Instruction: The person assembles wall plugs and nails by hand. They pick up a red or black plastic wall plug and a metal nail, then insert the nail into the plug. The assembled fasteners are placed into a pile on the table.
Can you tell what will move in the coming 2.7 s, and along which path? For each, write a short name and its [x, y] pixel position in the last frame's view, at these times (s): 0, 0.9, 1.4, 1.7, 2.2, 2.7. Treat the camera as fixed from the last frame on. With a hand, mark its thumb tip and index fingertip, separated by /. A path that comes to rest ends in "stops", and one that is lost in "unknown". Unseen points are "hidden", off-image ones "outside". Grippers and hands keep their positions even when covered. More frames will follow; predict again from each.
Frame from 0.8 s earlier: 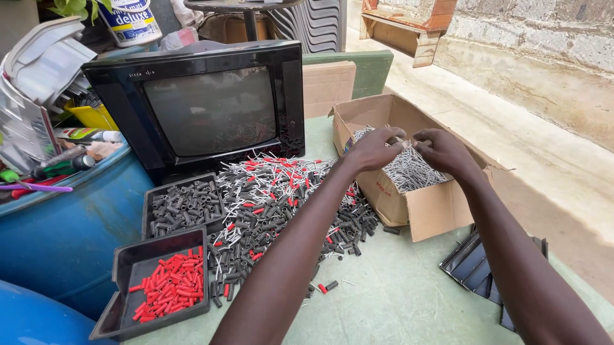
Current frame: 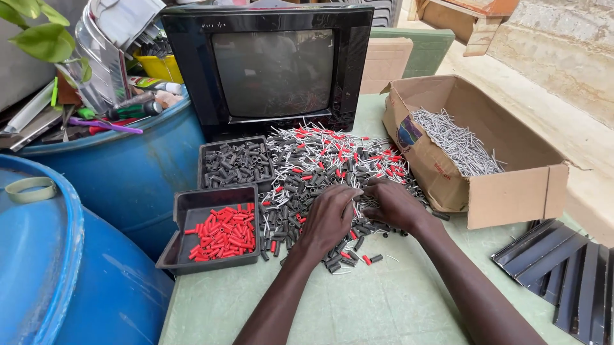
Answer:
small bunch of black wall plugs: hidden hidden hidden hidden [315, 190] [325, 203]
left hand: [352, 203]/[361, 195] [336, 198]/[348, 191] [347, 216]/[355, 213] [344, 216]/[351, 213] [326, 183]/[332, 176] [344, 206]/[334, 215]
right hand: [366, 212]/[370, 204] [376, 188]/[366, 175] [364, 203]/[365, 207] [362, 209]/[366, 208] [363, 186]/[367, 196] [374, 177]/[371, 182]

